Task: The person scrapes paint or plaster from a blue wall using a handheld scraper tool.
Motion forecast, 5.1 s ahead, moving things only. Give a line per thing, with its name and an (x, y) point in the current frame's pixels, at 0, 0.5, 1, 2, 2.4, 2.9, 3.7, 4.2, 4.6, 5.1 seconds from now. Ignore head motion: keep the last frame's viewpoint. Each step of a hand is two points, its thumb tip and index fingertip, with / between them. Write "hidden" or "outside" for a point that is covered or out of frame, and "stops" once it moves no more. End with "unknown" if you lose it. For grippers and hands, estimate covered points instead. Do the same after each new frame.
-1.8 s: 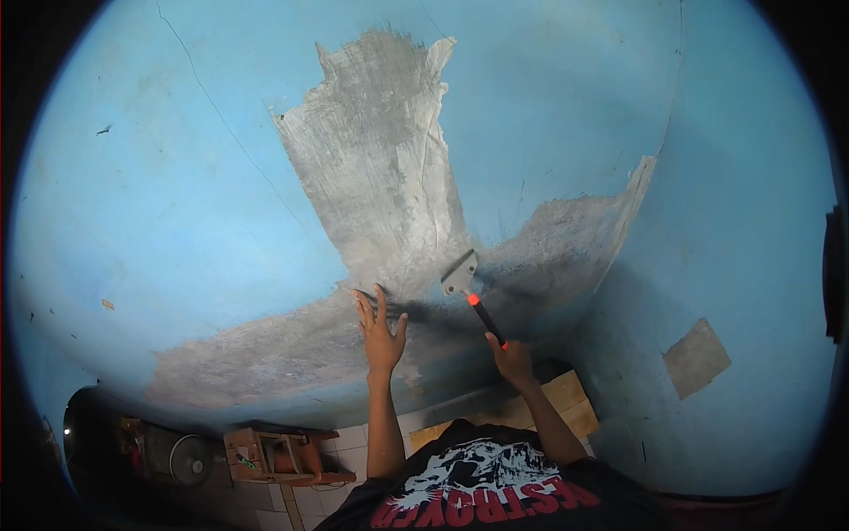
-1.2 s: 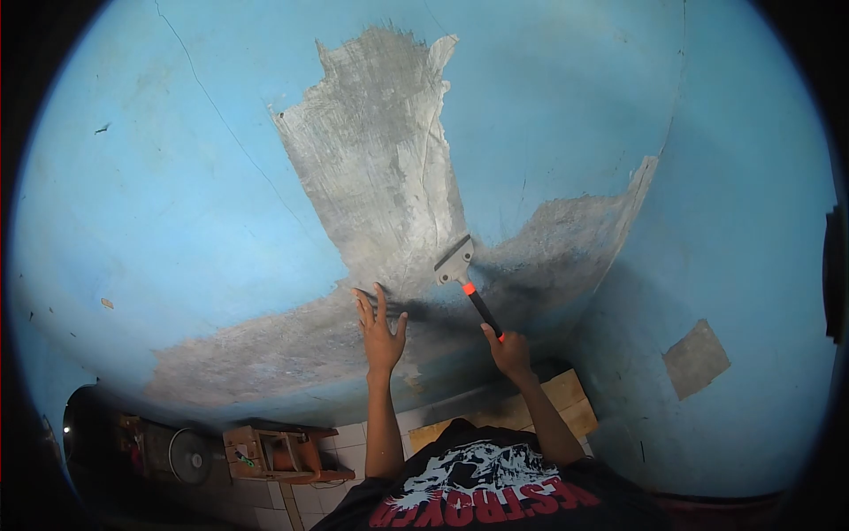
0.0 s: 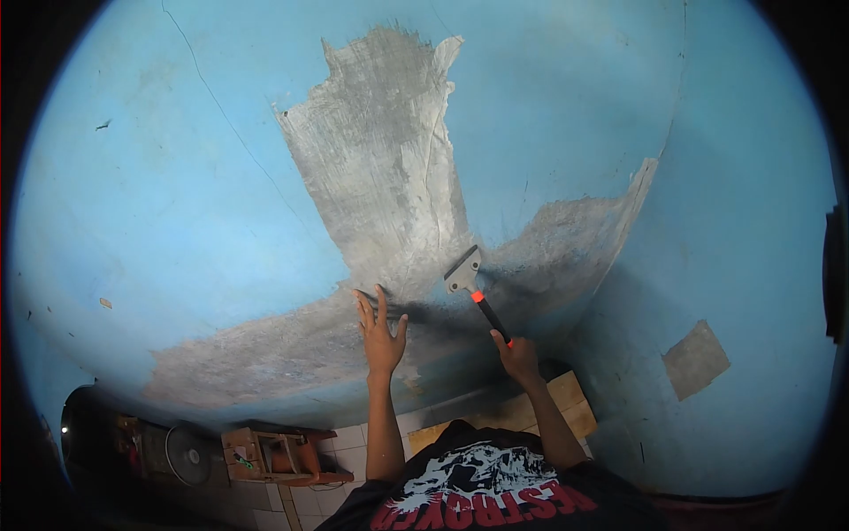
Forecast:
metal scraper with black and orange handle: (478, 297) (483, 296) (490, 294) (473, 289) (470, 285) (464, 276) (469, 292) (467, 277) (469, 289) (468, 296)
left hand: (405, 318)/(378, 286) (405, 318)/(379, 286) (395, 310)/(364, 283) (389, 299)/(357, 273) (391, 296)/(358, 273) unknown
right hand: (492, 331)/(507, 352) (496, 337)/(503, 342) (505, 349)/(511, 344) (483, 336)/(492, 349) (481, 334)/(491, 347) (475, 323)/(486, 334) (483, 336)/(491, 349) (479, 327)/(487, 339) (483, 335)/(492, 348) (480, 342)/(492, 354)

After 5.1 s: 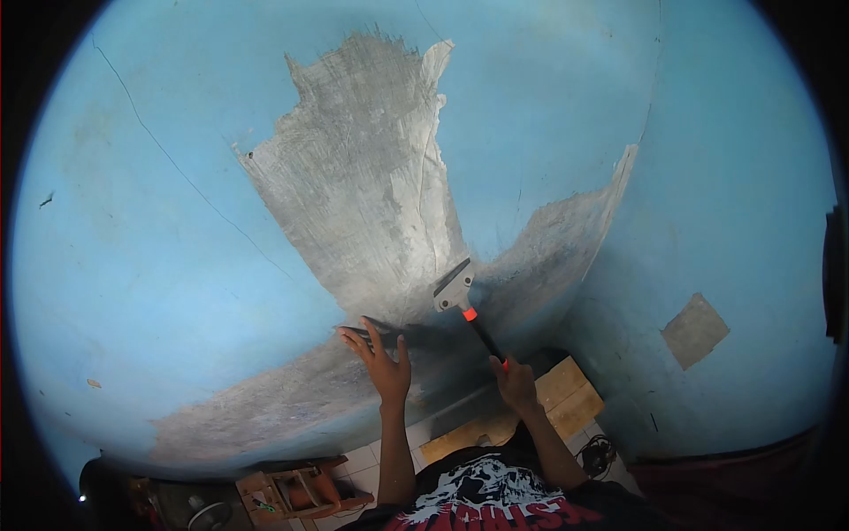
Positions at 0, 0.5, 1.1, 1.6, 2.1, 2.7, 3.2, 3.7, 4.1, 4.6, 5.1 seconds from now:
metal scraper with black and orange handle: (470, 315) (467, 305) (466, 304) (468, 307) (473, 311) (476, 308) (471, 295) (475, 307) (474, 301) (476, 305) (478, 309)
right hand: (491, 359)/(503, 368) (486, 349)/(498, 358) (484, 349)/(492, 354) (490, 352)/(499, 360) (496, 353)/(505, 360) (498, 352)/(506, 358) (495, 344)/(505, 353) (495, 347)/(502, 352) (497, 348)/(505, 356) (500, 350)/(508, 356) (506, 354)/(517, 366)

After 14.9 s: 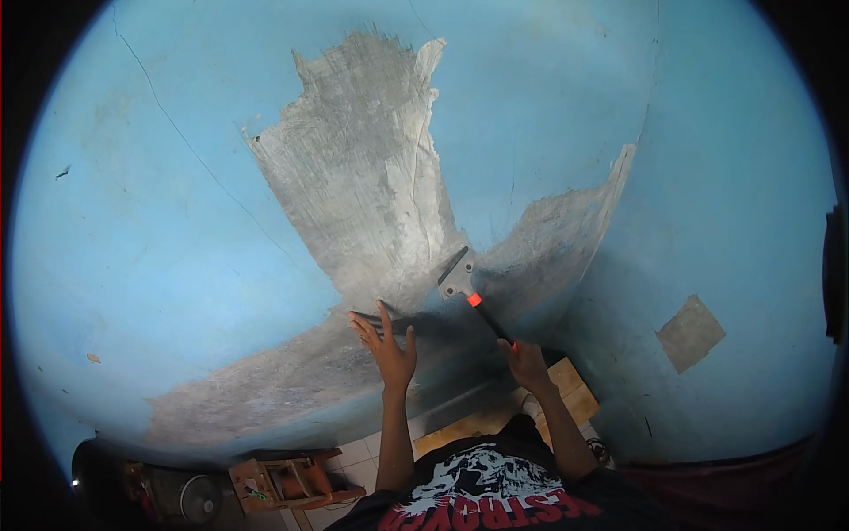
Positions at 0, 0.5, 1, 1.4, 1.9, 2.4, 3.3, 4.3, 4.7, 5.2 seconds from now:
right hand: (500, 341)/(512, 350) (494, 331)/(507, 340) (488, 335)/(498, 340) (491, 336)/(499, 342) (493, 331)/(500, 336) (496, 341)/(506, 352) (497, 333)/(511, 342) (496, 341)/(509, 350) (496, 337)/(509, 346) (492, 344)/(503, 349)

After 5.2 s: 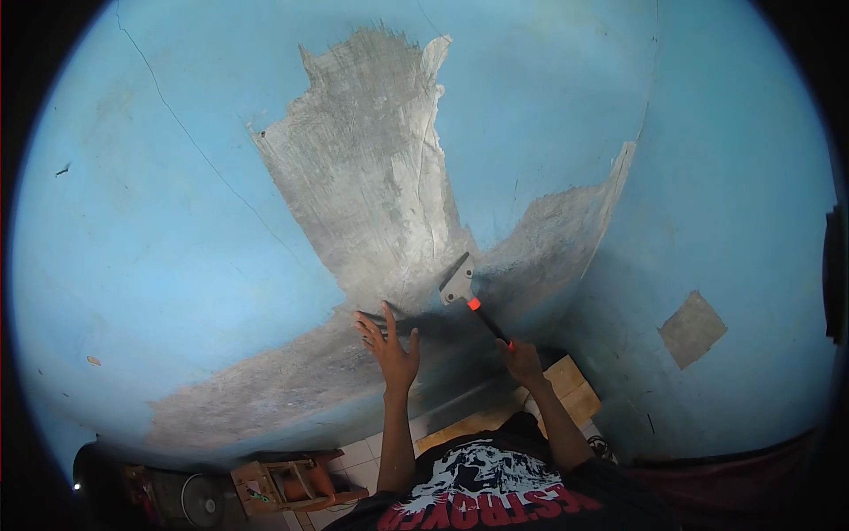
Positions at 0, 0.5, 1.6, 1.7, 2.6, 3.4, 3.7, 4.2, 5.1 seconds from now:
metal scraper with black and orange handle: (474, 304) (490, 300) (490, 300) (489, 298) (482, 300) (501, 307) (494, 306) stops
left hand: (414, 330)/(385, 304) (410, 330)/(380, 306) (399, 277)/(379, 260) (398, 278)/(379, 261) (400, 281)/(386, 262) (384, 243)/(369, 217) stops
right hand: (496, 341)/(507, 347) (506, 341)/(516, 352) (513, 335)/(524, 344) (512, 335)/(523, 342) (502, 335)/(511, 343) (522, 342)/(534, 352) (515, 342)/(526, 350) stops

